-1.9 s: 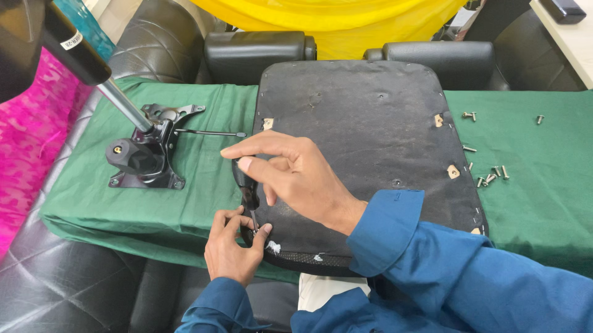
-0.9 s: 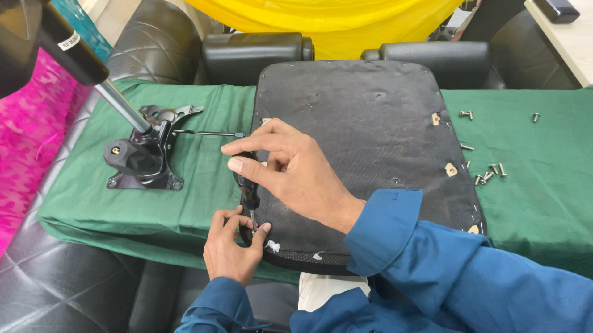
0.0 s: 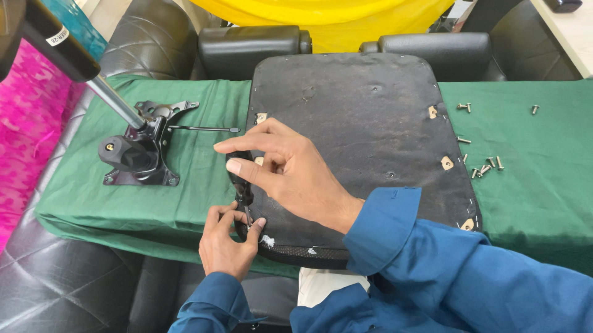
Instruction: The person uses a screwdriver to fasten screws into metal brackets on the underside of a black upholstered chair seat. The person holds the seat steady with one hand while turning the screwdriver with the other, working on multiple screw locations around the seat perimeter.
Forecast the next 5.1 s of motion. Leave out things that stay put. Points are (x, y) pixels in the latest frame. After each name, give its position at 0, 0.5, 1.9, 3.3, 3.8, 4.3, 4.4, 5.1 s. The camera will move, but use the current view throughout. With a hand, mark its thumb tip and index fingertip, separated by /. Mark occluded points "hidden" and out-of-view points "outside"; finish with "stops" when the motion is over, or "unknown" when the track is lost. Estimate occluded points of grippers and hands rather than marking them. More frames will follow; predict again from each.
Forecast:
right hand: (237, 168)/(221, 149) (237, 170)/(223, 158) (252, 157)/(231, 142) (246, 161)/(230, 144) (241, 164)/(232, 147) stops

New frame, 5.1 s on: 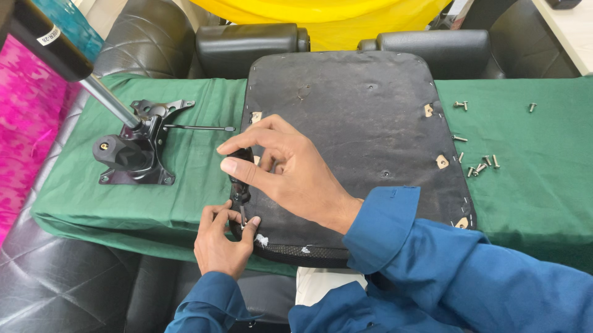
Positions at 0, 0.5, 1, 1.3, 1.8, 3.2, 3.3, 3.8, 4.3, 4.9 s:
black-handled screwdriver: (240, 188) (242, 187) (241, 187) (242, 185) (243, 187) (249, 182) (249, 184) (247, 187) (311, 122) (374, 136)
right hand: (234, 165)/(222, 150) (235, 167)/(224, 150) (238, 164)/(224, 146) (239, 161)/(224, 147) (237, 167)/(224, 148) (255, 165)/(237, 143) (252, 164)/(234, 145) (241, 168)/(231, 150) (342, 111)/(339, 96) (383, 170)/(381, 159)

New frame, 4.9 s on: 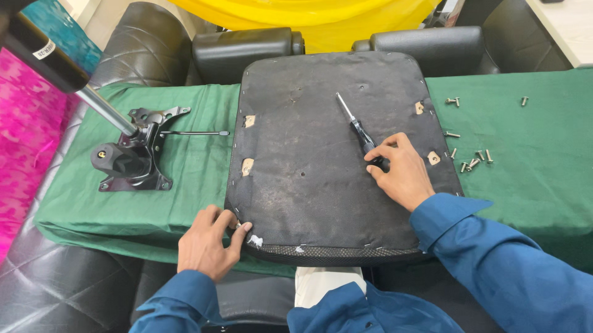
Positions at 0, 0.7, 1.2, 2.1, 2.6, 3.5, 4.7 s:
silver screw: (238, 225) (235, 211) (238, 216) (243, 226) (242, 228) hidden (239, 227)
right hand: (371, 168)/(369, 158) (343, 195)/(341, 190) (342, 191)/(342, 187) stops

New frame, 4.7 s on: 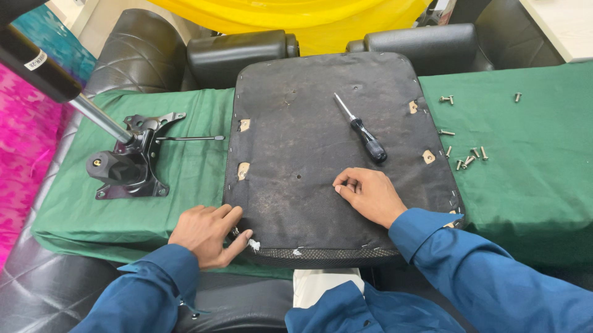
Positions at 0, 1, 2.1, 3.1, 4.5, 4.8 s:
silver screw: (236, 231) hidden (234, 219) hidden hidden (236, 233)
left hand: (244, 235)/(230, 223) (247, 225)/(228, 231) (243, 225)/(224, 233) (244, 228)/(227, 232) (253, 224)/(226, 232) (241, 235)/(230, 227)

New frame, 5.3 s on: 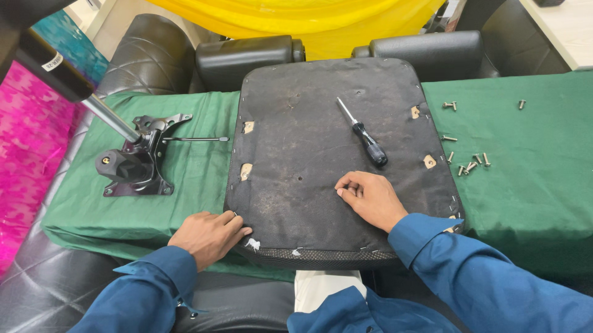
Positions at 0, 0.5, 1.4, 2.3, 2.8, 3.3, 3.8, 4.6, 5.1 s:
black-handled screwdriver: (363, 134) (363, 134) (363, 134) (363, 134) (363, 134) (354, 135) (296, 125) (238, 148) (226, 143)
silver screw: hidden hidden (366, 161) (463, 146) hidden hidden hidden hidden hidden
left hand: (247, 232)/(233, 229) (245, 209)/(228, 223) (360, 145)/(364, 173) (290, 185)/(272, 156) (288, 185)/(264, 159) (258, 186)/(232, 169) (239, 185)/(228, 171) (236, 185)/(237, 173) (238, 186)/(236, 175)
right hand: (340, 194)/(340, 188) (342, 192)/(341, 187) (367, 166)/(361, 157) (469, 151)/(465, 145) (438, 142)/(445, 131) (359, 157)/(364, 135) (306, 117)/(311, 88) (242, 139)/(232, 108) (223, 135)/(212, 113)

